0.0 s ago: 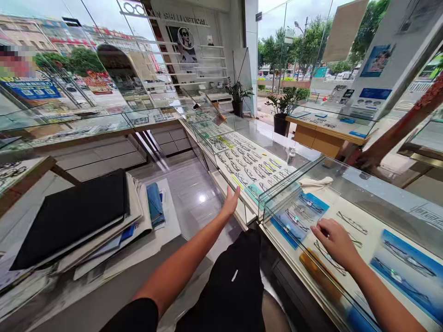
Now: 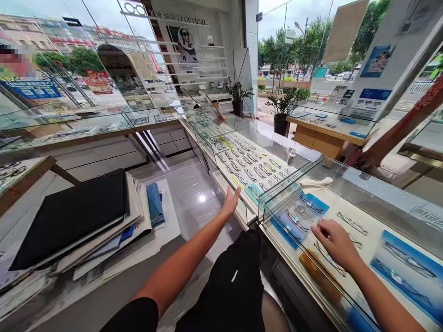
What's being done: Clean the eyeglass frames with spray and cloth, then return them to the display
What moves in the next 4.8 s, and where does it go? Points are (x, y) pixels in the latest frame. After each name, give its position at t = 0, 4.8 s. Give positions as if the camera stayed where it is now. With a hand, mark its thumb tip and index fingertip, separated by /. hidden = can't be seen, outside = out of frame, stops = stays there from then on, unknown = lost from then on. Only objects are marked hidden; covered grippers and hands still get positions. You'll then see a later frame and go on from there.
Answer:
round brown stool: (276, 315) (209, 223)
right hand: (311, 228)/(323, 240) (233, 207)/(238, 217)

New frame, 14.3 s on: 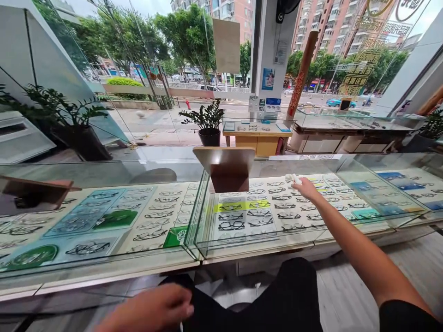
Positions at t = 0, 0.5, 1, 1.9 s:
small spray bottle: (296, 180) (277, 180) (253, 182) (230, 183)
wooden tabletop mirror: (227, 168) (227, 168) (227, 168) (199, 169)
left hand: (190, 315)/(177, 324) (214, 188)/(207, 184) (218, 185)/(212, 182) (191, 189)/(187, 185)
right hand: (291, 185)/(295, 187) (270, 184)/(271, 185) (246, 185)/(248, 185) (222, 188)/(225, 188)

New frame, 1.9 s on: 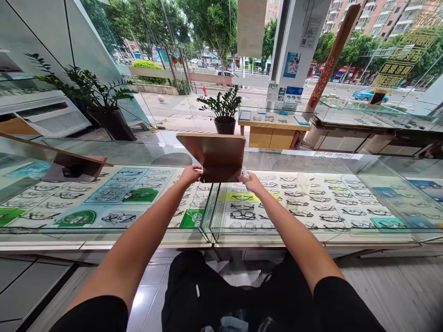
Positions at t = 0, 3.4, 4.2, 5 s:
small spray bottle: (245, 173) (245, 188) (309, 178) (306, 180)
cream cleaning cloth: (303, 184) (232, 185) (203, 187) (203, 187)
wooden tabletop mirror: (217, 157) (189, 181) stops
glass-fronted display drawer: (260, 236) (260, 236) (260, 236) (270, 242)
left hand: (208, 175)/(203, 170) (226, 180)/(228, 185) (202, 189)/(197, 181) (228, 245)/(227, 246)
right hand: (238, 177)/(240, 178) (238, 192)/(240, 192) (302, 171)/(304, 173) (328, 191)/(335, 185)

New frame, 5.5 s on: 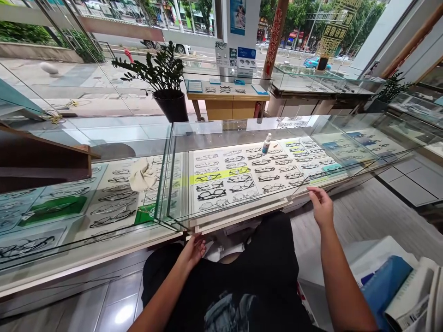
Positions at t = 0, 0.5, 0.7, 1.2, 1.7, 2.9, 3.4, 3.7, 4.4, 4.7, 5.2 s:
small spray bottle: (266, 144) (266, 144) (266, 144) (266, 144) (266, 144) (143, 167) (154, 172) stops
glass-fronted display drawer: (244, 217) (241, 222) (245, 225) (244, 240) stops
dark-rimmed eyeglasses: (273, 188) (273, 188) (273, 188) (273, 188) (273, 182) (255, 208) (226, 208) (226, 182) (234, 184) stops
left hand: (204, 232)/(201, 237) (187, 233)/(188, 233) (197, 219)/(196, 210) (207, 233)/(198, 209) (256, 169)/(249, 152) (157, 171)/(151, 171) (164, 175)/(159, 175) stops
right hand: (311, 192)/(308, 190) (290, 196)/(289, 199) (293, 197)/(294, 204) (281, 200)/(276, 198) (277, 195)/(272, 191) (263, 216)/(263, 212) (244, 212)/(240, 212) (232, 184)/(237, 189) (231, 228)/(234, 228) (241, 218)/(243, 214) (240, 207)/(242, 203)

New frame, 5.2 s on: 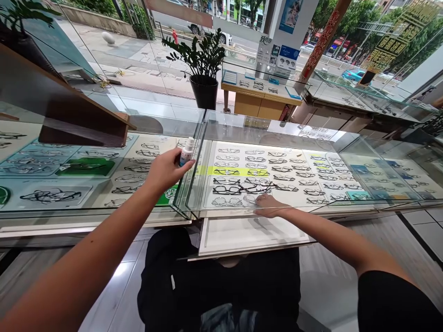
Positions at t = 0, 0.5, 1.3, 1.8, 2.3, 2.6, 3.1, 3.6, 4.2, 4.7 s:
dark-rimmed eyeglasses: (286, 188) (286, 188) (286, 188) (282, 187) (282, 187) (284, 189) (271, 213) (251, 232) (248, 173) (248, 172)
right hand: (254, 212)/(255, 207) (258, 213)/(257, 206) (290, 186)/(288, 186) (287, 187)/(285, 187) (287, 188)/(287, 189) (289, 190)/(290, 192) (280, 216)/(279, 215) (263, 234)/(262, 236) (260, 172)/(260, 175) (257, 174)/(256, 177)

